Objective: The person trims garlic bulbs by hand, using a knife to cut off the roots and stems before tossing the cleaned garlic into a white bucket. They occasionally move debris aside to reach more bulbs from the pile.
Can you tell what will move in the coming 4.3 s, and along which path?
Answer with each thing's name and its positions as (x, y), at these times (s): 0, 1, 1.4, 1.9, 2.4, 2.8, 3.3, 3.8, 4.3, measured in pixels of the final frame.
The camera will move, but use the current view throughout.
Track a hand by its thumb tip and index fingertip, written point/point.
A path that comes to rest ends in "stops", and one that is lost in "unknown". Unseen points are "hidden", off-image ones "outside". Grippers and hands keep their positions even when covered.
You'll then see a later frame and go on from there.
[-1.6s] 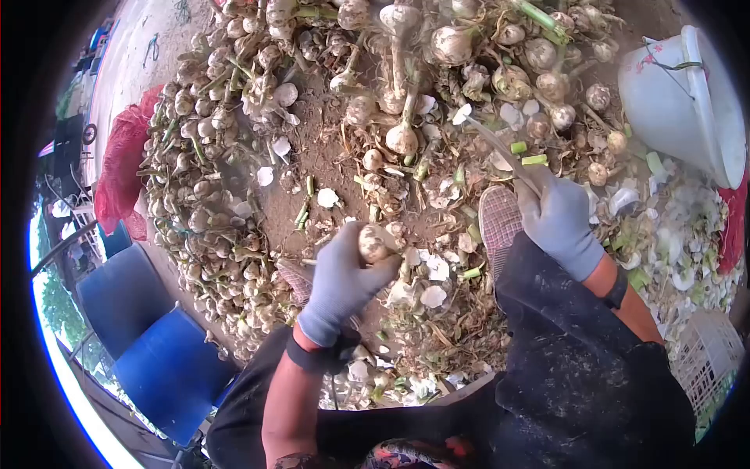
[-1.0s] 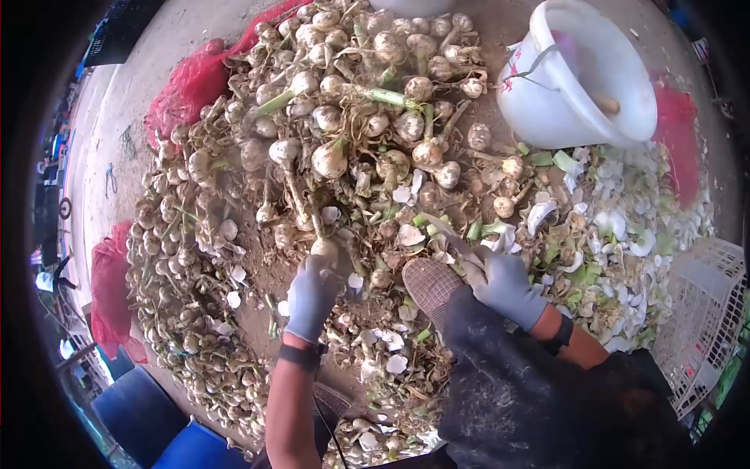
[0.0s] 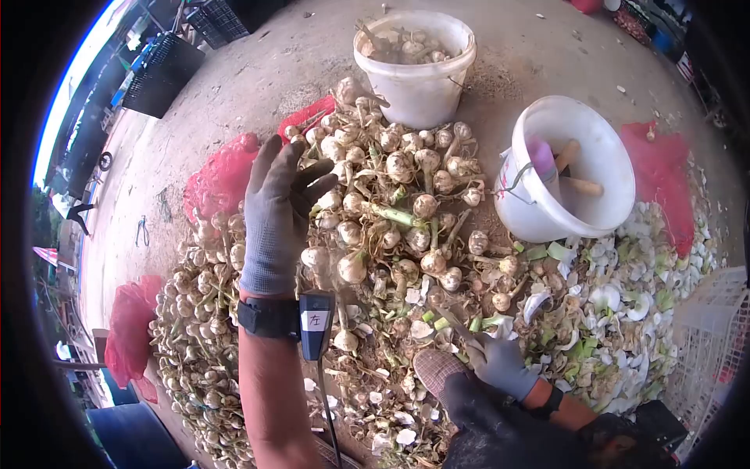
wide-bladed knife: (462, 333) (413, 342) (400, 344) (383, 346) (369, 401) (410, 324) (396, 331) (361, 389) (395, 350)
garlic bulb: (346, 341) (375, 385) (363, 373) (390, 365) (373, 383) hidden hidden hidden hidden
garlic bulb: (312, 324) (312, 324) (312, 324) (312, 324) (312, 324) (312, 324) (339, 348) (367, 369) (368, 362)
left hand: (285, 150)/(290, 137) (383, 385)/(376, 384) (369, 368)/(360, 373) (385, 386)/(368, 364) (393, 397)/(369, 372) (313, 442)/(297, 432) (345, 355)/(330, 332) (383, 386)/(361, 367) (391, 377)/(354, 347)
right hand: (470, 350)/(472, 345) (436, 351)/(437, 346) (409, 358)/(410, 354) (402, 372)/(402, 365) (397, 387)/(399, 382) (428, 340)/(428, 337) (412, 349)/(414, 344) (391, 378)/(393, 375) (414, 368)/(416, 361)

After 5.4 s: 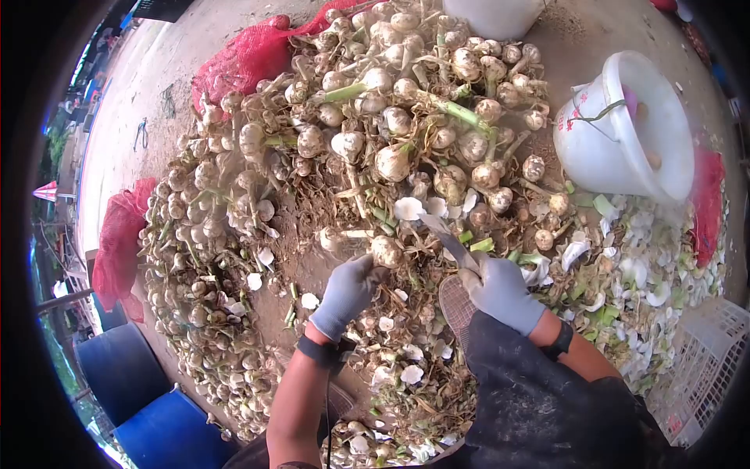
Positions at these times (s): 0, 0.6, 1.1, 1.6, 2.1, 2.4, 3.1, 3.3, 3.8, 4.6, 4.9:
wide-bladed knife: (451, 243) (413, 302) (424, 292) (434, 283) (444, 265) (423, 261) (427, 287) (422, 317) (420, 296) (417, 267) (388, 319)
garlic bulb with long dry stem: (347, 144) (347, 144) (347, 144) (347, 144) (347, 144) (347, 144) (347, 144) (347, 144) (347, 144) (400, 276) (393, 294)
garlic bulb: (386, 251) (415, 284) (426, 309) (423, 312) hidden hidden hidden hidden hidden hidden hidden
garlic bulb: (332, 239) (332, 239) (332, 239) (332, 239) (332, 239) (381, 263) (432, 298) (426, 294) (385, 334) hidden hidden
left hand: (386, 267)/(382, 264) (428, 313)/(414, 286) (440, 310)/(428, 282) (431, 298)/(421, 276) (339, 282)/(334, 257) (397, 259)/(394, 260) (458, 316)/(438, 282) (447, 324)/(428, 280) (389, 336)/(391, 315) (406, 295)/(387, 262) (410, 316)/(387, 290)
right hand: (464, 271)/(467, 263) (455, 301)/(459, 296) (477, 265)/(480, 262) (458, 299)/(460, 291) (465, 286)/(468, 280) (459, 282)/(456, 274) (460, 304)/(458, 290) (461, 309)/(466, 304) (474, 268)/(476, 265) (442, 284)/(443, 273) (426, 312)/(431, 308)

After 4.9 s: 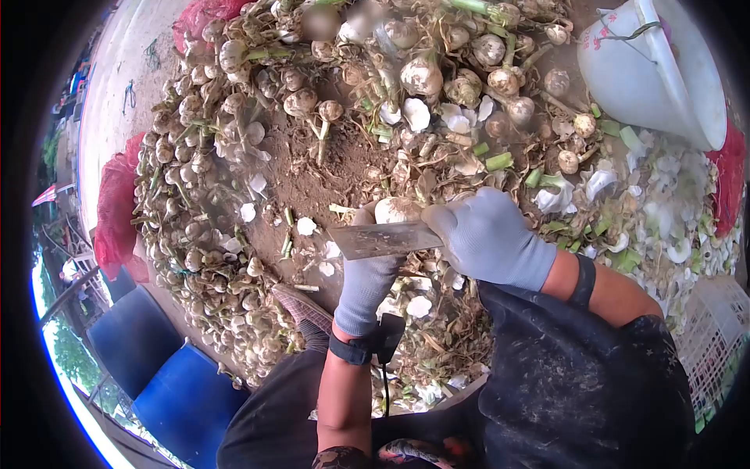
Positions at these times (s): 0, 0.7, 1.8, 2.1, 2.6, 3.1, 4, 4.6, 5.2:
wide-bladed knife: (390, 239) (408, 203) (396, 217) (419, 177) (420, 197) (479, 185) (396, 245) (425, 200) (455, 182)
garlic bulb with long dry stem: (396, 211) (383, 223) hidden hidden hidden hidden hidden hidden hidden
garlic bulb: (300, 103) (300, 103) (399, 194) (407, 224) (394, 246) hidden hidden hidden hidden
garlic bulb: (355, 30) (355, 30) (355, 30) (355, 30) (355, 30) (359, 27) (400, 218) (393, 207) hidden
left hand: (416, 237)/(390, 207) (410, 222)/(387, 202) (417, 221)/(391, 185) (428, 244)/(409, 202) (376, 232)/(382, 219) (357, 25)/(331, 29) (418, 243)/(392, 209) (418, 230)/(375, 192) (253, 215)/(244, 209)
right hand: (436, 231)/(443, 226) (447, 227)/(446, 215) (446, 210)/(449, 204) (460, 193)/(464, 190) (453, 222)/(458, 210) (501, 210)/(502, 201) (440, 230)/(443, 223) (444, 233)/(447, 227) (477, 213)/(481, 203)

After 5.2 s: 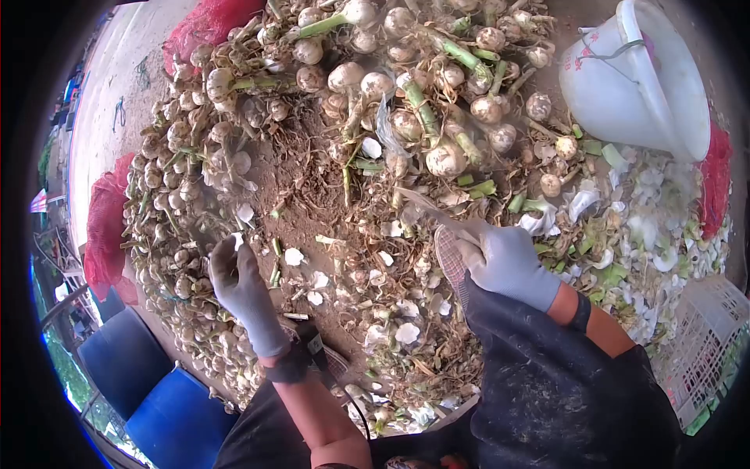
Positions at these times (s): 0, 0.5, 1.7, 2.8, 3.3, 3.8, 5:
wide-bladed knife: (438, 215) (451, 173) (385, 248) (387, 246) (423, 207) (468, 213) (471, 231)
large garlic bulb: (445, 159) (445, 159) (445, 159) (445, 159) (445, 159) (445, 159) (457, 255)
garlic bulb: (346, 77) (344, 181) (366, 277) hidden hidden hidden hidden
small garlic bulb: (341, 151) (341, 151) (341, 151) (360, 233) (386, 253) hidden hidden
left hand: (243, 248)/(234, 242) (361, 205)/(354, 179) (365, 269)/(373, 244) (383, 253)/(363, 221) (402, 264)/(382, 234) (285, 244)/(283, 225) (474, 271)/(471, 256)
right hand: (461, 244)/(464, 234) (459, 211)/(462, 203) (427, 268)/(425, 258) (430, 250)/(425, 236) (452, 228)/(455, 222) (485, 242)/(485, 231) (517, 241)/(519, 231)

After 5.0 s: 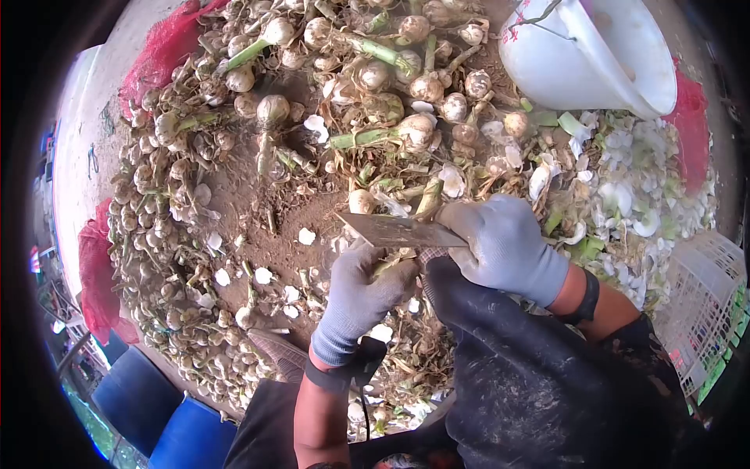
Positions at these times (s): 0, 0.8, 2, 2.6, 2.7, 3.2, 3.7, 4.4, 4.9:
wide-bladed knife: (404, 231) (361, 241) (433, 200) (394, 198) (387, 208) (368, 281) (416, 195) (356, 238) (368, 231)
large garlic bulb: (393, 258) (365, 255) hidden hidden hidden hidden hidden hidden hidden
round garlic bulb with thick stem: (273, 110) (273, 110) (273, 110) (273, 110) (273, 110) (273, 110) (273, 110) (348, 239) (399, 316)
pale garlic bulb: (361, 202) hidden hidden (401, 232) (390, 241) (371, 252) hidden hidden hidden
left hand: (409, 272)/(408, 257) (390, 286)/(352, 242) (379, 213)/(377, 212) (387, 261)/(372, 237) (396, 266)/(368, 232) (403, 294)/(372, 251) (222, 219)/(216, 211) (372, 256)/(355, 227) (393, 305)/(373, 258)
right hand: (455, 234)/(456, 224) (399, 265)/(400, 251) (442, 227)/(441, 216) (421, 244)/(418, 236) (415, 245)/(412, 236) (406, 262)/(407, 255) (442, 215)/(436, 206) (397, 244)/(399, 231) (418, 204)/(419, 199)

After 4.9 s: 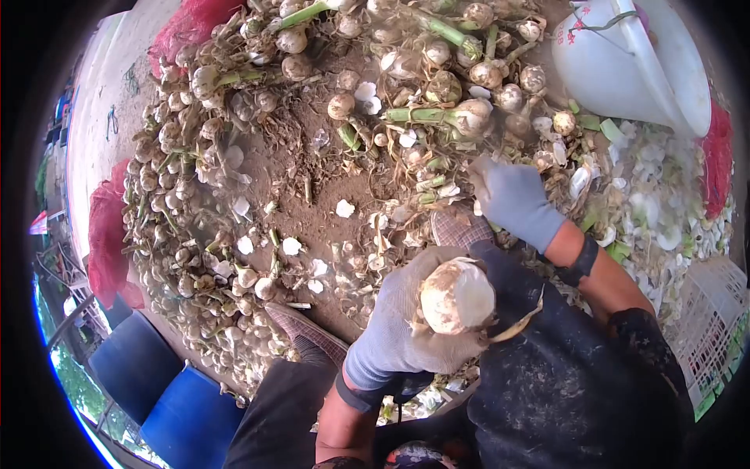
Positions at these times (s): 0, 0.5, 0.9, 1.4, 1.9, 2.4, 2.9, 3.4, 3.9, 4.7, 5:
wide-bladed knife: (425, 207) (437, 202) (438, 190) (431, 194) (489, 180) (487, 176) (516, 171) (429, 243) (437, 201) (638, 198) (623, 208)
round garlic bulb with thick stem: (455, 295) (378, 260) hidden hidden hidden hidden hidden hidden hidden hidden hidden
small garlic bulb: (341, 106) (341, 106) (341, 106) (398, 191) (441, 242) (258, 248) hidden hidden hidden hidden hidden
garlic bulb with green stalk: (472, 116) (472, 116) (472, 116) (472, 116) (472, 116) (472, 116) (463, 173) (420, 217) (408, 220) hidden hidden
left hand: (453, 284)/(434, 233) (349, 229)/(375, 222) (316, 189)/(299, 178) (420, 203)/(401, 170) (461, 252)/(441, 212) (259, 250)/(274, 205) (483, 197)/(462, 157) (437, 267)/(407, 207) (441, 237)/(397, 191) (514, 138)/(520, 124) (561, 145)/(564, 124)
right hand: (472, 186)/(472, 181) (452, 221)/(451, 212) (464, 216)/(464, 208) (454, 208)/(458, 201) (493, 194)/(495, 190) (503, 207)/(506, 201) (530, 204)/(530, 192) (467, 233)/(475, 220) (464, 231)/(465, 219) (621, 209)/(623, 216) (616, 229)/(616, 232)

